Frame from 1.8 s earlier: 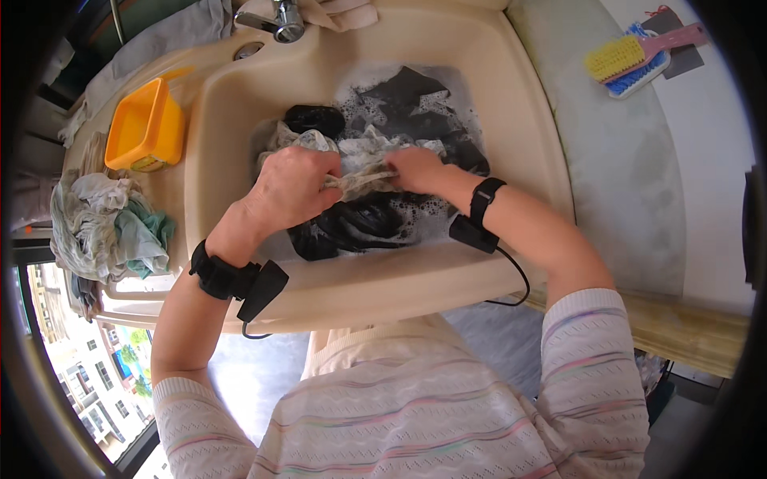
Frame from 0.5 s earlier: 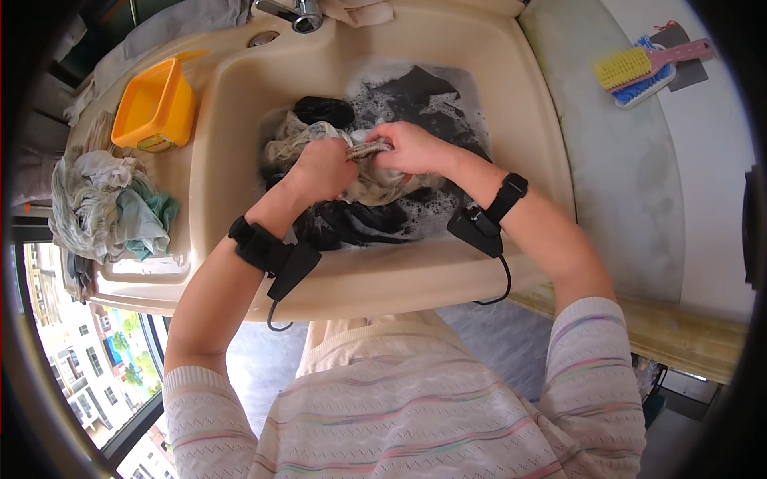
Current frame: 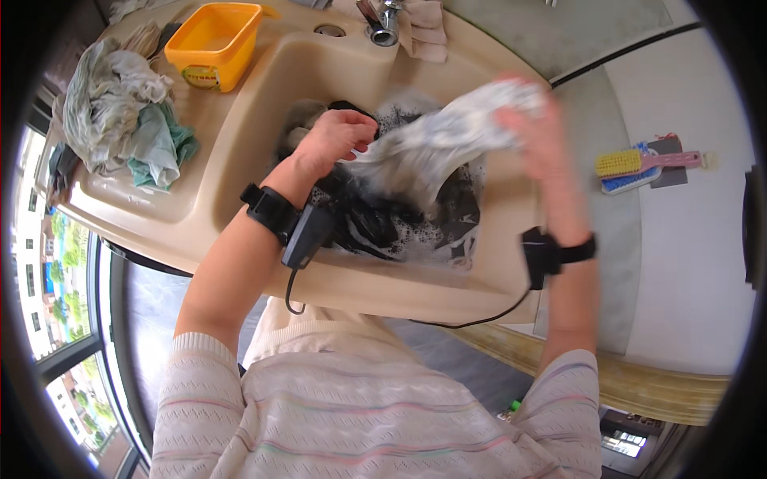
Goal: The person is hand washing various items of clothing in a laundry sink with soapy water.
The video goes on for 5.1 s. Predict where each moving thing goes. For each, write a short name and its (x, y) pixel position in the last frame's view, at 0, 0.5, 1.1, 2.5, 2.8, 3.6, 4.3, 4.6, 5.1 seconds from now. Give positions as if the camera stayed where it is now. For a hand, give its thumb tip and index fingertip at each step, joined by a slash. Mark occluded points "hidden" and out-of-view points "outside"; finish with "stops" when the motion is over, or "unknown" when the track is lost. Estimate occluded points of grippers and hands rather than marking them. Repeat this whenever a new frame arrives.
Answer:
white and blue patterned garment: (441, 141) (473, 102) (394, 163) (336, 160) (361, 142) (354, 138) (330, 122) (347, 144) (324, 121)
left hand: (380, 134)/(380, 133) (367, 133)/(370, 133) (371, 157)/(370, 147) (342, 120)/(353, 126) (378, 121)/(389, 129) (334, 112)/(343, 117) (341, 125)/(349, 126) (329, 105)/(333, 106) (325, 119)/(337, 120)
right hand: (504, 114)/(504, 85) (552, 85)/(547, 50) (410, 178)/(404, 165) (350, 128)/(357, 133) (378, 82)/(366, 89) (381, 144)/(378, 132) (345, 126)/(348, 132) (364, 152)/(369, 153) (344, 130)/(347, 118)

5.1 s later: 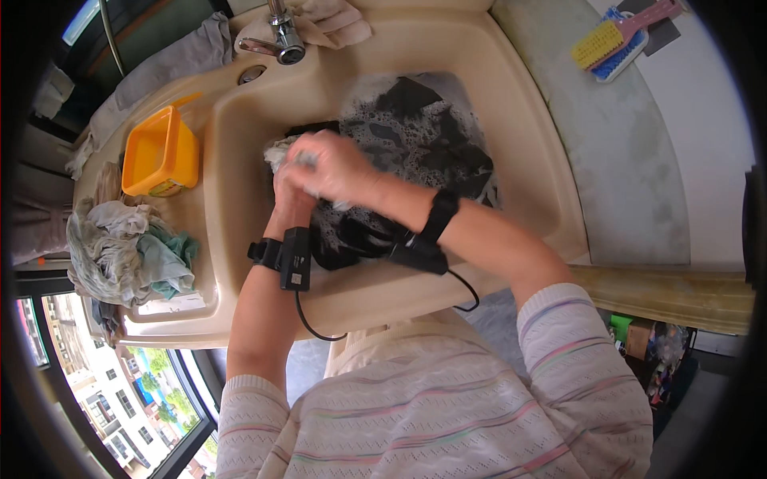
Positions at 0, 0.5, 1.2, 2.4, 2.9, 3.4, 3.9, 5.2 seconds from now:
white and blue patterned garment: (292, 158) (298, 151) (371, 158) (371, 162) (349, 159) (392, 153) (345, 189) (377, 155)
left hand: (295, 153)/(308, 147) (296, 154)/(310, 144) (354, 154)/(360, 157) (342, 149)/(339, 146) (330, 149)/(332, 137) (343, 148)/(341, 144) (316, 125)/(359, 140) (397, 179)/(395, 161)
right hand: (308, 160)/(307, 146) (293, 159)/(302, 156) (398, 186)/(399, 161) (401, 165)/(388, 154) (362, 162)/(356, 141) (439, 147)/(432, 136) (372, 238)/(346, 223) (374, 120)/(365, 121)

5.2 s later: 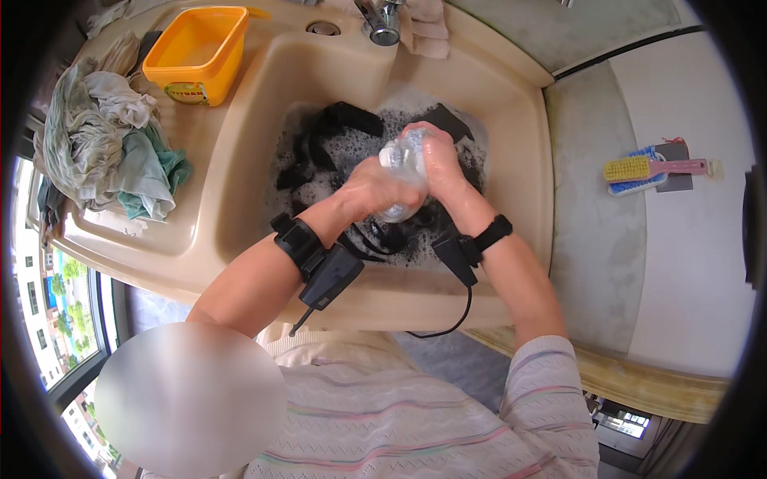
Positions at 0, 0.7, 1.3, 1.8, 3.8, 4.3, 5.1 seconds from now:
white and blue patterned garment: (404, 168) (421, 192) (415, 176) (399, 160) (145, 131) stops
dark grey shorts: (451, 138) (451, 138) (451, 138) (451, 138) (441, 184) (447, 179) (411, 163)
left hand: (414, 197)/(414, 180) (417, 179)/(445, 174) (427, 213)/(426, 192) (401, 116)/(401, 111) (141, 126)/(138, 74) (419, 178)/(420, 157) (342, 129)/(344, 118)
right hand: (411, 134)/(402, 131) (452, 155)/(435, 132) (421, 142)/(418, 141) (445, 210)/(442, 206) (425, 175)/(421, 167) (435, 198)/(435, 191) (447, 256)/(446, 240)

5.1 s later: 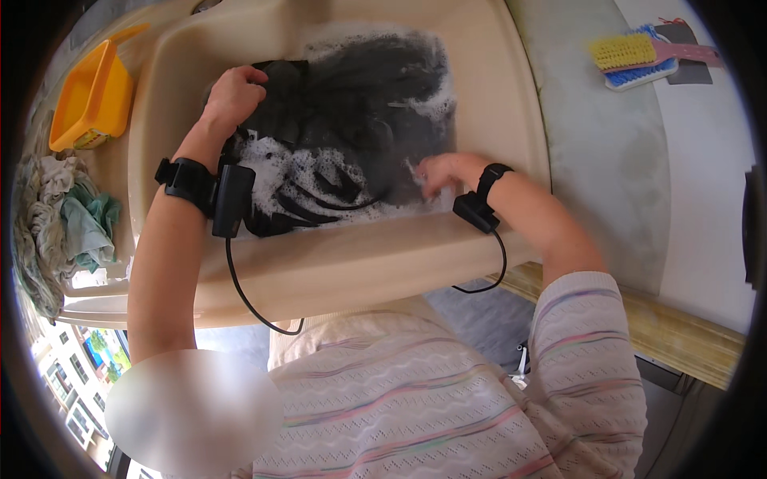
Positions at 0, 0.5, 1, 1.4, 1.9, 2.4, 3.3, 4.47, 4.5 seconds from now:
dark grey shorts: (336, 102) (341, 97) (314, 86) (314, 86) (314, 86) (344, 100) (358, 104) (338, 104) (337, 103)
sheer brown sock: hidden (439, 160) (409, 141) (371, 115) (176, 167) hidden hidden hidden hidden
left hand: (257, 94)/(259, 81) (279, 84)/(280, 72) (386, 142)/(393, 127) (313, 101)/(317, 99) (173, 157)/(187, 141) (308, 135)/(309, 94) (324, 98)/(314, 87) (305, 85)/(305, 70) (309, 88)/(308, 72)
right hand: (427, 192)/(423, 173) (448, 165)/(440, 169) (417, 143)/(409, 149) (431, 138)/(433, 146) (382, 135)/(371, 118) (384, 108)/(384, 100) (373, 75)/(383, 86) (375, 102)/(375, 85) (374, 122)/(372, 105)

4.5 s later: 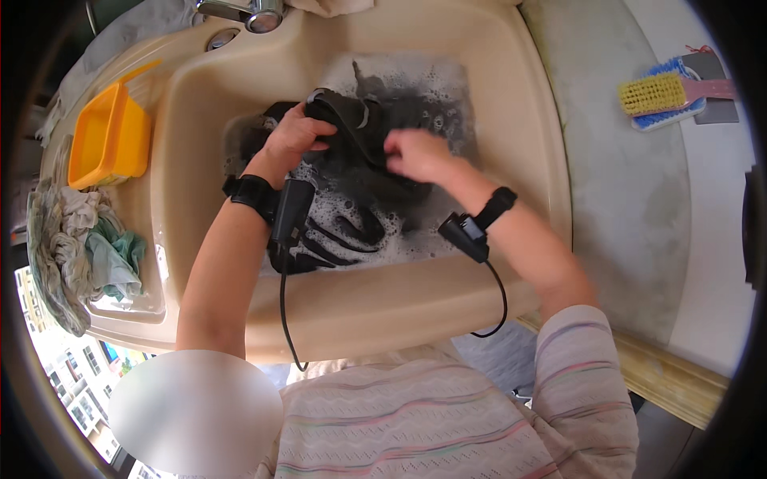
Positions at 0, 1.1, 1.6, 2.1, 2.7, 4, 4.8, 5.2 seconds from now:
dark grey shorts: (362, 146) (377, 143) (342, 133) (407, 193) (354, 157) (290, 178) (349, 168) (357, 180)
left hand: (334, 125)/(333, 107) (243, 99)/(248, 86) (151, 67)/(156, 51) (379, 162)/(361, 52) (289, 103)/(308, 98) (217, 108)/(223, 98) (354, 169)/(342, 165) (329, 123)/(351, 138)
right hand: (401, 160)/(399, 142) (476, 107)/(479, 95) (521, 128)/(509, 116) (419, 67)/(392, 32) (418, 121)/(404, 110) (384, 203)/(383, 185) (383, 160)/(388, 138) (339, 151)/(348, 149)

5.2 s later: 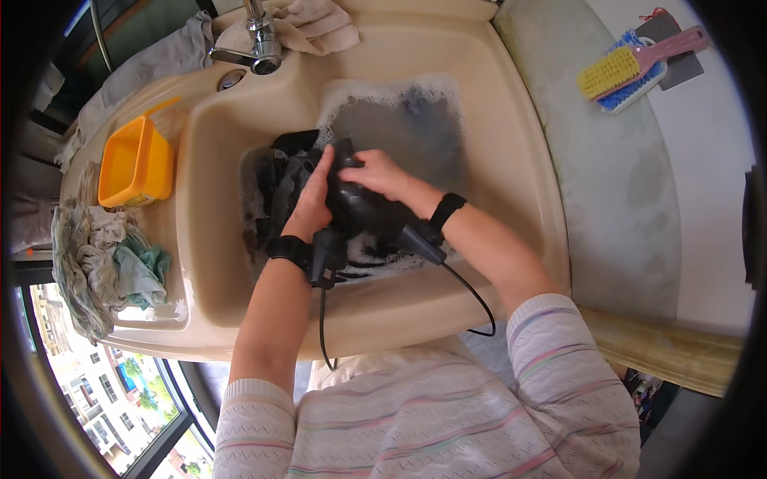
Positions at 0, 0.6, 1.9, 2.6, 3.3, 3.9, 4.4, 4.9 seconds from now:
dark grey shorts: (357, 198) (353, 185) (358, 189) (358, 193) (340, 190) (351, 183) (388, 172) (398, 169)
left hand: (328, 151)/(349, 163) (340, 167)/(338, 165) (333, 179)/(330, 172) (331, 156)/(341, 159) (319, 158)/(330, 159) (332, 149)/(355, 162) (365, 180)/(372, 155) (359, 188)/(357, 168)
right hand: (339, 175)/(348, 173) (419, 142)/(423, 133) (398, 174)/(401, 163) (342, 151)/(355, 155) (316, 166)/(330, 158) (346, 171)/(350, 168) (425, 166)/(421, 132) (433, 132)/(432, 130)

